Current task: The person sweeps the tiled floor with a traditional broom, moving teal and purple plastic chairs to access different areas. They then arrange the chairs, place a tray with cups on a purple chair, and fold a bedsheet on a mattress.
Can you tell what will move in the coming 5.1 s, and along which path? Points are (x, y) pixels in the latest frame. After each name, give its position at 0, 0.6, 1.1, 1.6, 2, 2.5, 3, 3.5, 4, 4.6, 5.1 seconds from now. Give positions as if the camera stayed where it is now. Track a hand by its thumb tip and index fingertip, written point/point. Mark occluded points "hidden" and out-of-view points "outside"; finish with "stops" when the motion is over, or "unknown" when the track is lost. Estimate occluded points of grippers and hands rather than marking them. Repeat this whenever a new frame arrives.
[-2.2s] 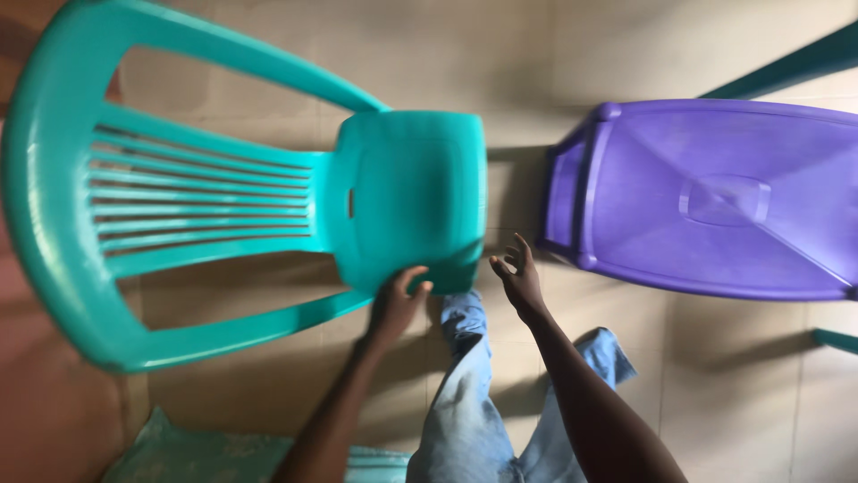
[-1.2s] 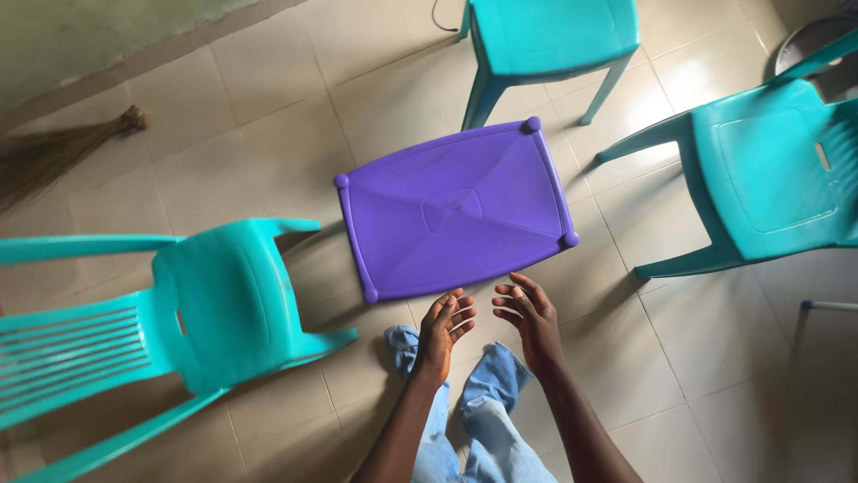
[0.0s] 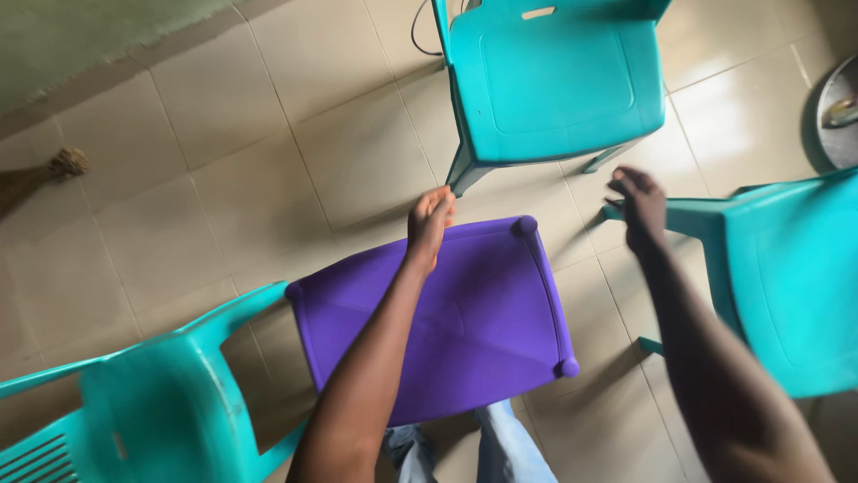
teal plastic chair: (556, 70) (556, 90) (455, 124) (356, 108) (344, 106) (327, 110) stops
small purple plastic table: (432, 322) (432, 322) (432, 322) (432, 322) (432, 322) (432, 322) (432, 322) (432, 322) (430, 322) (406, 362) (406, 362)
left hand: (449, 196)/(448, 191) (476, 144)/(463, 145) (379, 190)/(374, 190) (319, 191)/(275, 178) (303, 177)/(261, 158) (298, 190)/(294, 182) (321, 327)/(344, 297) (327, 427)/(343, 398) (342, 408)/(323, 390) (374, 438)/(354, 420) (634, 383)/(625, 362)
right hand: (618, 176)/(619, 168) (629, 130)/(654, 116) (526, 168)/(548, 150) (435, 134)/(457, 99) (419, 114)/(443, 78) (417, 140)/(427, 126) (446, 278)/(434, 263) (510, 404)/(499, 377) (545, 348)/(575, 330) (562, 395)/(583, 365) (798, 438)/(788, 416)

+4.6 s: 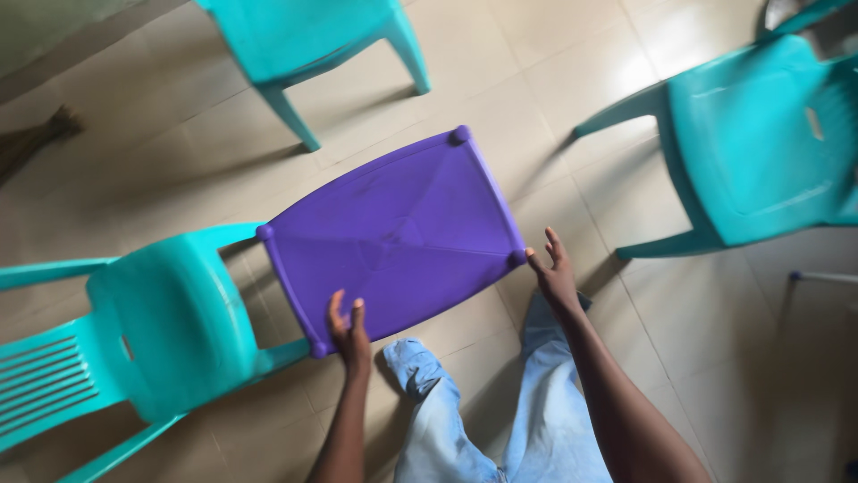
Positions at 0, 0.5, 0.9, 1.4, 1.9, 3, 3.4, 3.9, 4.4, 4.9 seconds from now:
teal plastic chair: (753, 141) (753, 141) (753, 141) (714, 142) (655, 93) (664, 67) stops
left hand: (361, 302)/(343, 293) (587, 216)/(583, 209) (667, 202)/(635, 189) (642, 188)/(622, 178) (605, 153)/(570, 130) (528, 312)/(543, 295) (738, 351)/(740, 328) outside outside outside
right hand: (530, 251)/(550, 229) (733, 245)/(727, 233) (755, 242)/(786, 243) (695, 227)/(753, 227) (647, 170)/(698, 167) (799, 392)/(770, 355) outside outside outside outside

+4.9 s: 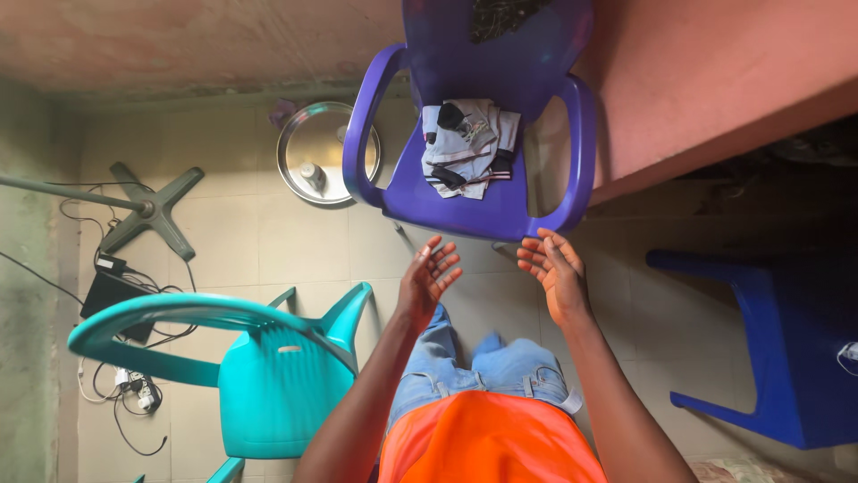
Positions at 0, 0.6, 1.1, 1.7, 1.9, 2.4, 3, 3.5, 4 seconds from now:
pile of folded clothes: (469, 148) (469, 148) (472, 151) (473, 151) (477, 160) (487, 261) (618, 352) (808, 418) (844, 374)
left hand: (425, 250)/(439, 238) (425, 157)/(425, 161) (459, 135)/(451, 138) (452, 145)/(453, 149) (452, 156)/(451, 154) (451, 254)/(455, 245) (598, 336)/(594, 320) (805, 393)/(792, 376) (850, 340)/(840, 337)
right hand: (550, 239)/(540, 232) (520, 153)/(524, 154) (495, 148)/(505, 153) (499, 151)/(493, 153) (507, 162)/(504, 156) (532, 259)/(525, 241) (673, 375)/(661, 346) (856, 453)/(824, 418) outside/(854, 392)

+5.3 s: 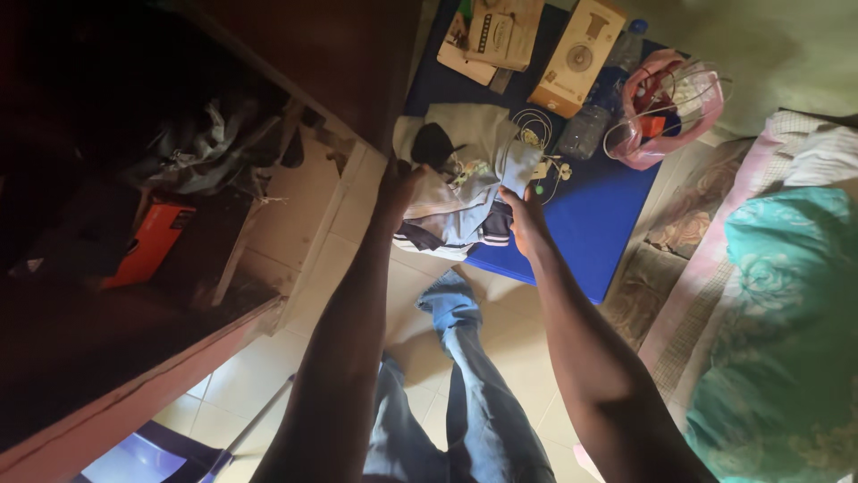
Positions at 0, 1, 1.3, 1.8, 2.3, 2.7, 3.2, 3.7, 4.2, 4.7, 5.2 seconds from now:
round steel tray with two mugs: outside outside outside outside outside outside outside outside outside outside (134, 473)
left hand: (426, 168)/(410, 154) outside outside outside outside outside outside outside outside outside outside
right hand: (500, 191)/(510, 180) (241, 476)/(234, 445) outside outside outside outside outside outside outside (122, 403)/(124, 396) (154, 392)/(146, 388)

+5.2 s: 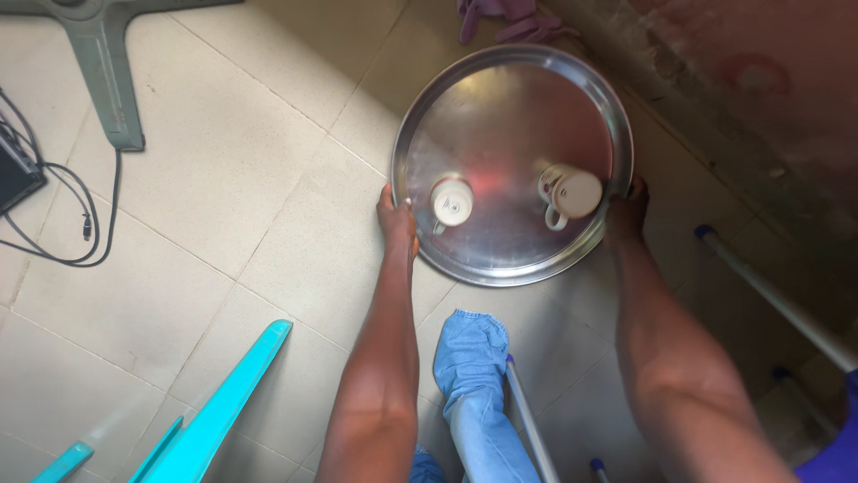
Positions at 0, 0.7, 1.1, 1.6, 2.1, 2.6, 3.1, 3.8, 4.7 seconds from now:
round steel tray with two mugs: (512, 166) (424, 204) (154, 361) hidden hidden outside outside outside outside
left hand: (407, 203)/(391, 183) (247, 259)/(237, 232) outside unknown
right hand: (614, 196)/(620, 174) (634, 180)/(641, 158) outside unknown

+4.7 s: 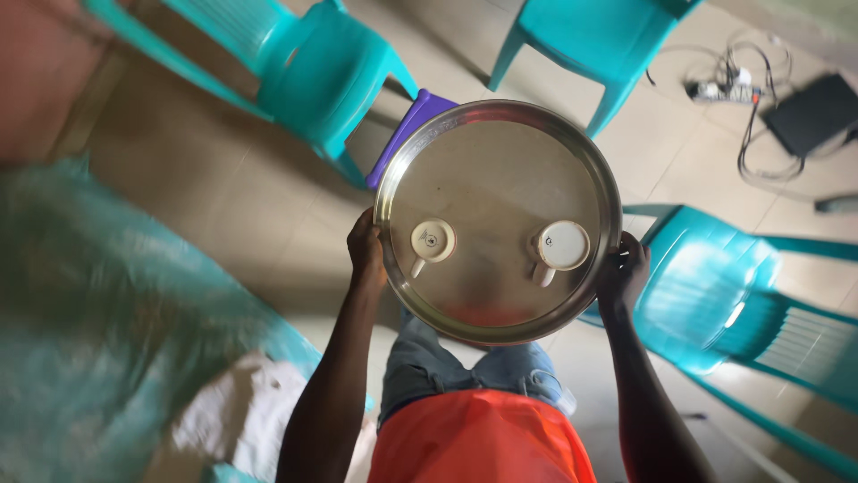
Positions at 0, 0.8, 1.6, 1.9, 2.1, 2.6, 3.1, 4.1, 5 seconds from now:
round steel tray with two mugs: (497, 223) (480, 188) (475, 181) (472, 180) (472, 180) (472, 180) (472, 180) (472, 180) hidden
pale pink bedsheet: (241, 416) (241, 416) (241, 416) (241, 416) (241, 416) (241, 416) (241, 416) (241, 416) (275, 406)
left hand: (375, 220)/(381, 206) (399, 165)/(402, 154) (400, 160)/(398, 149) (398, 170)/(402, 163) (385, 181)/(395, 174) (355, 247)/(375, 232) (369, 376)/(380, 342) outside (354, 434)/(363, 441)
right hand: (614, 252)/(619, 235) (553, 233)/(558, 223) (541, 229)/(552, 216) (528, 225)/(538, 218) (522, 232)/(527, 224) (528, 243)/(521, 231) (517, 246)/(505, 237) outside (324, 398)/(323, 384)

